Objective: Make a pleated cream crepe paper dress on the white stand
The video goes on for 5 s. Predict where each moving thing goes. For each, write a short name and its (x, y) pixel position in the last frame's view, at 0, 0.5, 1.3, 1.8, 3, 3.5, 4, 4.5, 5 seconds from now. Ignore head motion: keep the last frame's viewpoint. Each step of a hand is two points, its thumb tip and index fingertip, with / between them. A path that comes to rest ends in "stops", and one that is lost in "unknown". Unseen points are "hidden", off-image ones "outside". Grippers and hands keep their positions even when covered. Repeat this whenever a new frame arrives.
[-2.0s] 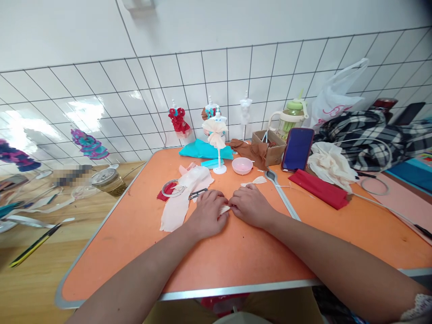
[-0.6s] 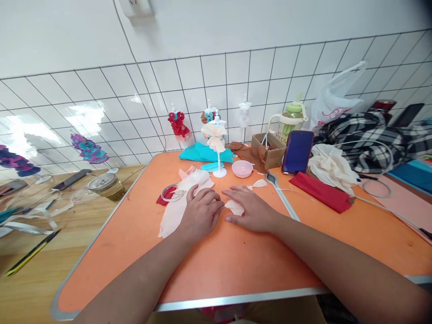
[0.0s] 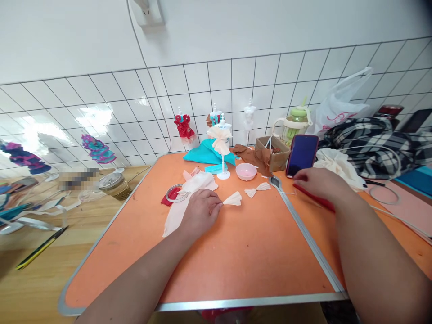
large pleated cream crepe paper piece: (232, 200) (233, 202) (230, 192) (226, 192) (235, 195) (230, 194) (235, 195) (237, 201) (245, 230)
left hand: (220, 204)/(223, 208) (221, 205)/(225, 209) (221, 201)/(223, 205) (221, 198)/(222, 202) (227, 205)/(230, 208) (224, 202)/(226, 206) (225, 206)/(231, 206) (225, 202)/(230, 204) (224, 218)/(237, 223)

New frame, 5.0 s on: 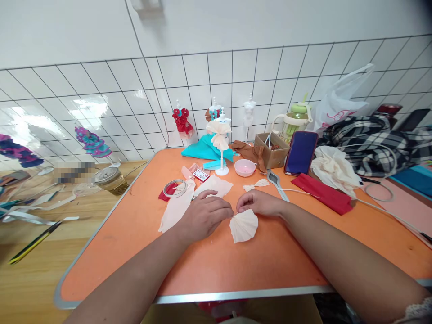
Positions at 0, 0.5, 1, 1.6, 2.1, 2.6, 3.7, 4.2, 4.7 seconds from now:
large pleated cream crepe paper piece: (243, 225) (241, 223) (231, 189) (242, 221) (241, 227) (232, 190) (235, 213) (230, 196) (236, 207)
left hand: (222, 213)/(235, 218) (230, 215)/(230, 221) (225, 194)/(225, 201) (223, 215)/(231, 218) (229, 219)/(229, 223) (226, 196)/(226, 202) (229, 212)/(229, 219) (227, 201)/(228, 211) (228, 205)/(231, 211)
right hand: (239, 214)/(239, 216) (237, 209)/(238, 212) (234, 206)/(232, 208) (238, 212)/(235, 212) (236, 214)/(238, 217) (235, 202)/(235, 207) (236, 208)/(235, 212) (236, 204)/(235, 209) (236, 201)/(231, 200)

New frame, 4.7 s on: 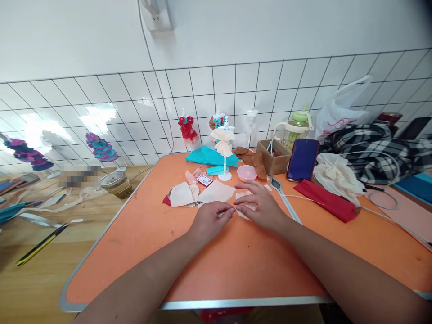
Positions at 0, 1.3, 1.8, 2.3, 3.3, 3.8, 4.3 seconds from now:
large pleated cream crepe paper piece: (240, 212) (238, 212) (232, 214) (231, 217) (217, 219) (230, 212) (230, 217)
small cream crepe paper bow: (261, 191) (261, 191) (261, 191) (261, 191) (256, 194) (234, 200) hidden
left hand: (232, 210)/(234, 216) (232, 213)/(235, 216) (236, 223)/(235, 206) (236, 221)/(237, 206) (225, 202)/(230, 204) (227, 198)/(232, 200) (231, 200)/(239, 205)
right hand: (240, 206)/(235, 205) (248, 214)/(236, 215) (239, 212)/(238, 213) (239, 213)/(237, 213) (266, 193)/(261, 192) (234, 203)/(234, 203) (233, 208)/(232, 208)

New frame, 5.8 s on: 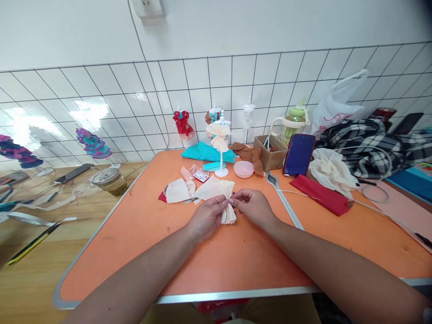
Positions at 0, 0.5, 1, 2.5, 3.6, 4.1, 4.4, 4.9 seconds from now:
large pleated cream crepe paper piece: (228, 211) (228, 209) (227, 209) (198, 185) (185, 186) (191, 205) (191, 188) (188, 185)
black thread snips: (192, 200) (192, 200) (192, 200) hidden (205, 209) (218, 210) (226, 210) (239, 210)
flat cream crepe paper sheet: (213, 187) (213, 187) (213, 187) (213, 187) (201, 202) (195, 196) stops
left hand: (232, 201)/(237, 200) (231, 200)/(235, 203) (229, 200)/(232, 210) (203, 187)/(207, 194) (186, 181)/(183, 189) (204, 191)/(203, 196) (198, 186)/(198, 193) (191, 203)/(192, 204)
right hand: (230, 201)/(230, 202) (228, 202)/(230, 203) (230, 205)/(235, 207) (237, 197)/(232, 195) (210, 192)/(204, 193) (200, 218)/(201, 219) (209, 218)/(205, 220) (211, 178)/(208, 174)

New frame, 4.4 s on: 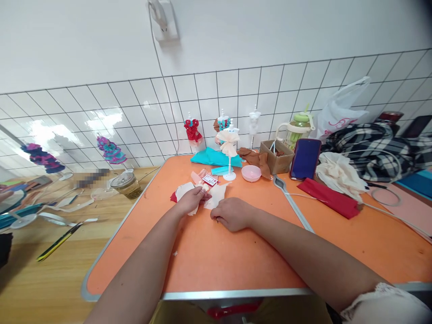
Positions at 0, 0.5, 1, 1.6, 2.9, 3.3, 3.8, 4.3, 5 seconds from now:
large pleated cream crepe paper piece: (203, 191) (200, 187) (200, 190) (199, 188) (228, 197) (232, 194) (233, 194) (236, 196) (236, 197)
black thread snips: (236, 212) (249, 212) hidden hidden (242, 209) (250, 206) (243, 199) (242, 202) (242, 202)
left hand: (209, 188)/(209, 196) (203, 205)/(203, 205) (200, 208)/(205, 208) (196, 209)/(202, 207) (232, 196)/(229, 205) (234, 195)/(234, 204) (235, 195)/(235, 204) (238, 199)/(238, 207) (238, 199)/(238, 208)
right hand: (220, 219)/(216, 221) (221, 181)/(218, 177) (213, 183)/(213, 175) (217, 183)/(212, 179) (258, 214)/(250, 218) (261, 212)/(255, 212) (251, 199)/(246, 209) (247, 204)/(250, 214) (247, 205)/(250, 215)

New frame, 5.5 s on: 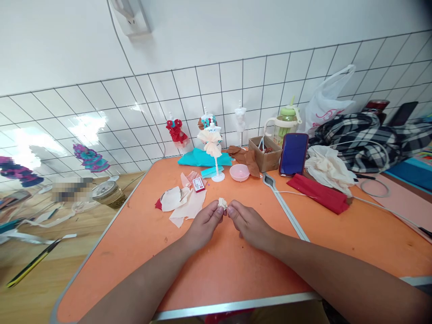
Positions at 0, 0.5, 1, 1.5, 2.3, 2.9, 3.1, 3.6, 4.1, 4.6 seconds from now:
large pleated cream crepe paper piece: (222, 204) (220, 203) (219, 205) (223, 209) (223, 213) (223, 212) (223, 214) (209, 216) (222, 217) (218, 204)
black thread snips: (227, 210) (226, 209) (225, 209) hidden hidden hidden hidden (239, 206) (253, 207) (253, 207)
left hand: (223, 208)/(223, 218) (219, 206)/(220, 217) (219, 206)/(218, 218) (223, 212)/(221, 224) (224, 214)/(219, 227) (223, 213)/(218, 226) (224, 215)/(219, 227) (213, 199)/(217, 208) (221, 203)/(227, 203) (208, 195)/(216, 191)
right hand: (230, 208)/(232, 220) (228, 211)/(232, 222) (229, 212)/(231, 221) (229, 213)/(230, 222) (228, 212)/(232, 224) (227, 211)/(232, 224) (227, 213)/(230, 225) (233, 205)/(238, 208) (220, 219)/(212, 212) (227, 209)/(227, 221)

